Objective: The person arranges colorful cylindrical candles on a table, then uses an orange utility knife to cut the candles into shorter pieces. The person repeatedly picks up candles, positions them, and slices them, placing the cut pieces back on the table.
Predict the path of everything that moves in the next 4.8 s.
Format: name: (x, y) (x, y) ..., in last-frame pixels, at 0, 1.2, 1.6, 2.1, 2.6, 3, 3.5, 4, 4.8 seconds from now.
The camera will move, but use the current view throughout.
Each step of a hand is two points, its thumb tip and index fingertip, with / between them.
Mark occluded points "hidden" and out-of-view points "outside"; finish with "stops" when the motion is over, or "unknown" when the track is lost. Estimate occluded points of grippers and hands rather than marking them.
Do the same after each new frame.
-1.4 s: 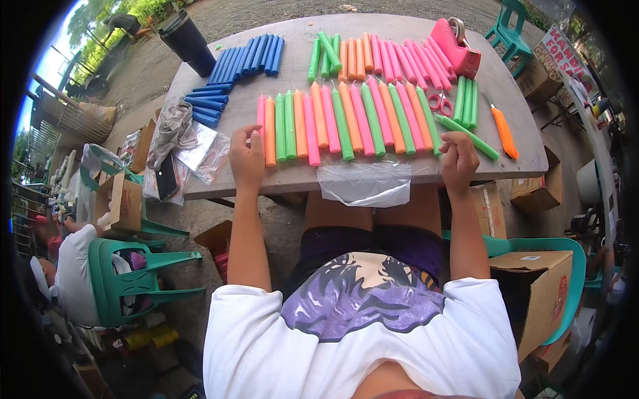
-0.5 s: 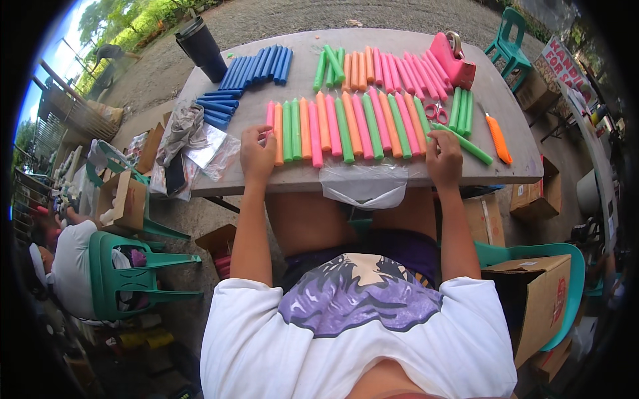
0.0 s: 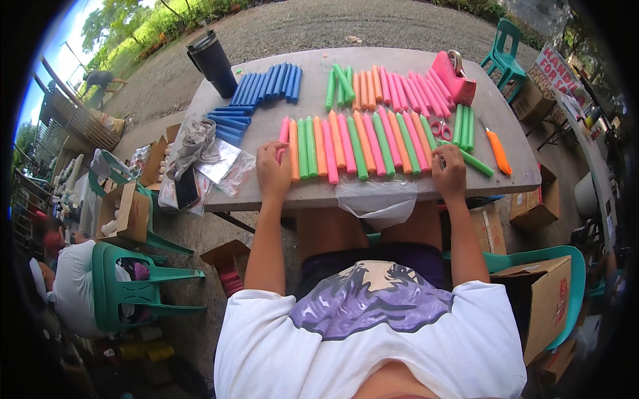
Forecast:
pink candle: (284, 135) (284, 135) (284, 135) (276, 150) (268, 146) (225, 146) (226, 133) (230, 134) (232, 133)
bunch of blue candles: (229, 129) (229, 129) (229, 129) (231, 124) (245, 118) (255, 114) (251, 122) (256, 136) (256, 144)
left hand: (284, 154)/(284, 147) (288, 153)/(284, 147) (290, 164)/(275, 140) (292, 167)/(276, 153) (290, 165)/(277, 150) (257, 129)/(248, 135) (268, 125)/(238, 122) (266, 135)/(244, 133) (263, 151)/(243, 147)
right hand: (437, 156)/(437, 153) (440, 155)/(442, 154) (413, 115)/(410, 109) (230, 142)/(236, 120) (252, 133)/(255, 120) (267, 128)/(261, 121) (272, 153)/(260, 138) (264, 164)/(252, 138) (263, 173)/(254, 146)

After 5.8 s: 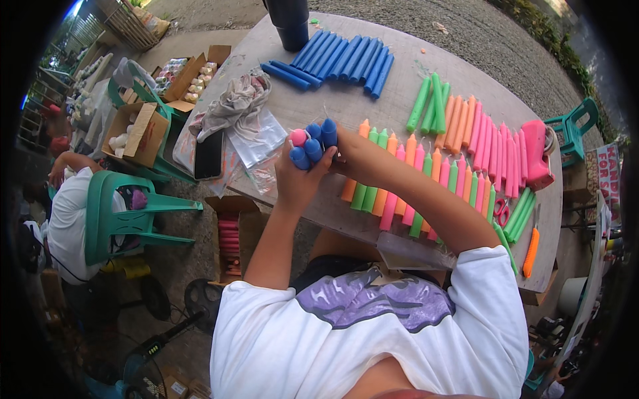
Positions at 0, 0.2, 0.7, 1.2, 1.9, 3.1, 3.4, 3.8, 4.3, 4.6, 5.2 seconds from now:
pink candle: (299, 138) (298, 137) (296, 136) (295, 132) (290, 136) (282, 134) (282, 141) (297, 145) (297, 137) (297, 135) (278, 149)
bunch of blue candles: (313, 145) (314, 144) (316, 145) (316, 145) (320, 126) (282, 107) stops
pair of blue candles: (292, 75) (292, 75) (292, 75) (292, 75) (292, 75) (293, 72) (297, 96) (311, 156) (313, 148) (312, 147) (307, 149)
left hand: (332, 152)/(312, 140) (332, 154)/(311, 142) (343, 161)/(304, 133) (337, 160)/(295, 128) (303, 150)/(289, 122) (300, 137)/(294, 125) (308, 141)/(284, 125) (329, 146)/(308, 132) (329, 140)/(306, 132) (329, 141)/(306, 130) (323, 148)/(289, 133)
right hand: (321, 171)/(311, 135) (322, 170)/(313, 138) (322, 170)/(313, 135) (319, 168)/(313, 138) (303, 159)/(308, 124) (309, 90)/(315, 81) (309, 134)/(309, 112) (308, 180)/(292, 144) (315, 179)/(300, 157) (315, 178)/(298, 153) (309, 164)/(305, 143)

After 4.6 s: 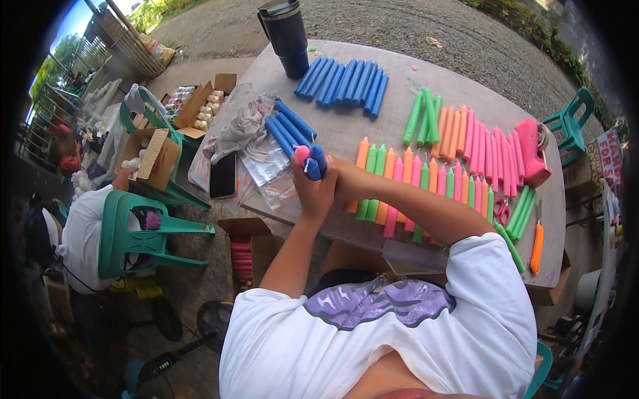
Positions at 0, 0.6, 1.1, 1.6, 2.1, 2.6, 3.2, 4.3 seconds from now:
pink candle: (303, 156) (286, 169) (290, 168) (312, 170) (312, 167) (305, 164) (305, 184) (306, 191)
pair of blue candles: (316, 164) (310, 165) (297, 140) (310, 134) stops
bunch of blue candles: (370, 88) (370, 88) (370, 88) (367, 88) (386, 93) (354, 118) (330, 175) (325, 184)
left hand: (332, 160)/(311, 151) (327, 166)/(295, 154) (309, 160)/(293, 156) (323, 163)/(310, 154) (321, 163)/(310, 156) (319, 164)/(317, 154) (333, 188)/(310, 160) (341, 208)/(319, 172)
right hand: (321, 195)/(304, 172) (315, 182)/(311, 163) (294, 134)/(306, 122) (344, 81)/(386, 62) (368, 87)/(398, 75) (337, 118)/(351, 90) (315, 203)/(318, 159) (312, 214)/(311, 169)

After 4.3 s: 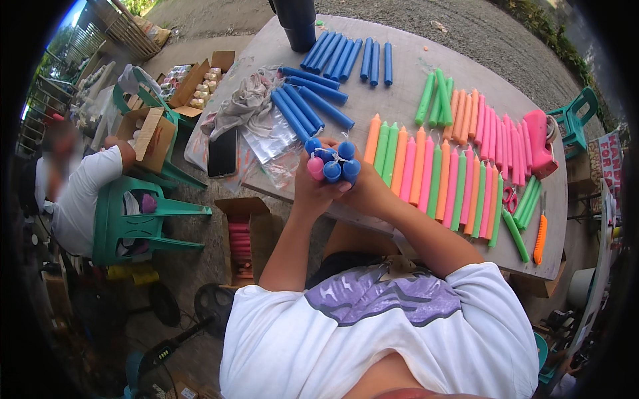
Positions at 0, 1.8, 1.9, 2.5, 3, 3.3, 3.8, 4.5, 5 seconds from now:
pink candle: (316, 169) (314, 168) (317, 166) (315, 164) (319, 164) (320, 162) (307, 152) (317, 167) (321, 169)
bunch of blue candles: (336, 162) (393, 64) (403, 63) (411, 81) (417, 73) stops
bunch of blue candles: (363, 61) (363, 61) (363, 61) (363, 61) (353, 51) (365, 55) (365, 107) (343, 163) (345, 168)
left hand: (353, 187)/(329, 149) (325, 167)/(324, 143) (329, 167)/(328, 144) (331, 163)/(333, 149) (332, 162)/(335, 151) (333, 160)/(335, 151) (322, 157)/(317, 136) (319, 175)/(327, 149) (301, 182)/(341, 150)
right hand: (321, 193)/(321, 145) (367, 74)/(373, 76) (379, 68)/(385, 72) (397, 76)/(410, 68) (339, 59)/(381, 44) (358, 59)/(379, 42) (339, 122)/(351, 72) (321, 190)/(335, 146) (320, 202)/(328, 156)

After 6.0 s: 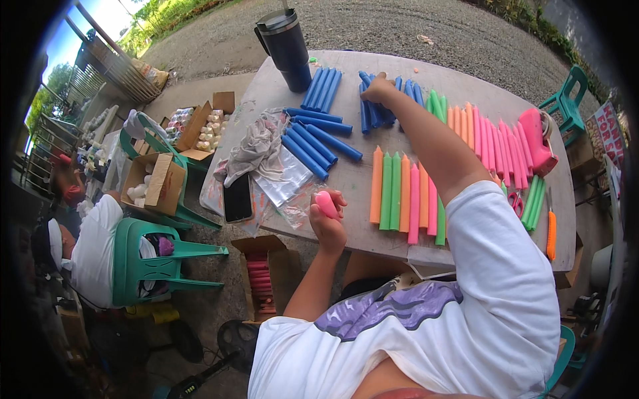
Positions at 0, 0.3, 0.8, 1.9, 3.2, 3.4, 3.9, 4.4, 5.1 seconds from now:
pink candle: (326, 204) (329, 209) (334, 207) (312, 206) (321, 210) (319, 211) (332, 207) (327, 202) (297, 181)
bunch of blue candles: (321, 90) (321, 90) (329, 79) (340, 201) (341, 208) (340, 210) (339, 216) (327, 216) (329, 201)
left hand: (307, 204)/(336, 195) (311, 205)/(339, 198) (314, 203)/(344, 196) (337, 216)/(317, 187) (321, 226)/(341, 191) (328, 231)/(340, 192) (361, 229)/(329, 180) (349, 225)/(334, 184) (301, 201)/(305, 186)
right hand: (361, 96)/(376, 83) (362, 95)/(370, 78) (310, 91)/(320, 84) (327, 227)/(338, 182) (333, 236)/(343, 195) (332, 237)/(342, 196) (333, 229)/(336, 193) (329, 239)/(336, 190) (330, 239)/(324, 200)

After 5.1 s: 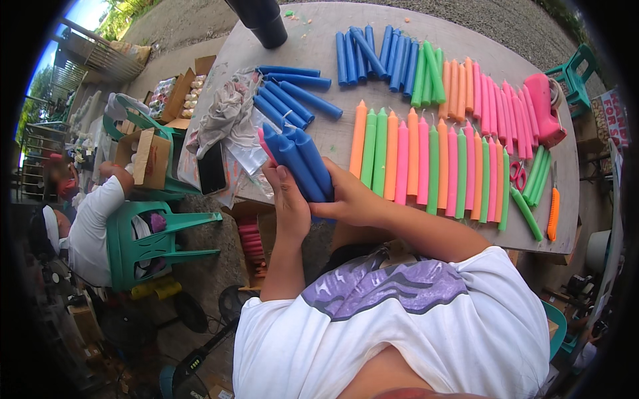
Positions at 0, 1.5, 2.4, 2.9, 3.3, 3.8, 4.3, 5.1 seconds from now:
pink candle: (268, 146) (321, 159) (338, 205) (488, 253) (516, 242) (517, 235) (513, 234) (510, 234)
bunch of blue candles: (301, 168) (320, 50) (339, 53) stops
blue candle: hidden hidden (384, 199) (511, 232) (518, 230) (517, 225) stops
left hand: (270, 169)/(279, 149) (330, 168)/(328, 141) (328, 213)/(340, 194) (461, 257)/(489, 250) (499, 244)/(519, 238) (510, 249)/(526, 242) (513, 243)/(527, 232) (509, 242)/(523, 232)
right hand: (306, 208)/(299, 164) (318, 47)/(318, 43) (403, 223)/(398, 198) (516, 249)/(523, 236) (531, 246)/(531, 234) (528, 240)/(534, 231) (526, 240)/(533, 231) (537, 231)/(547, 225)

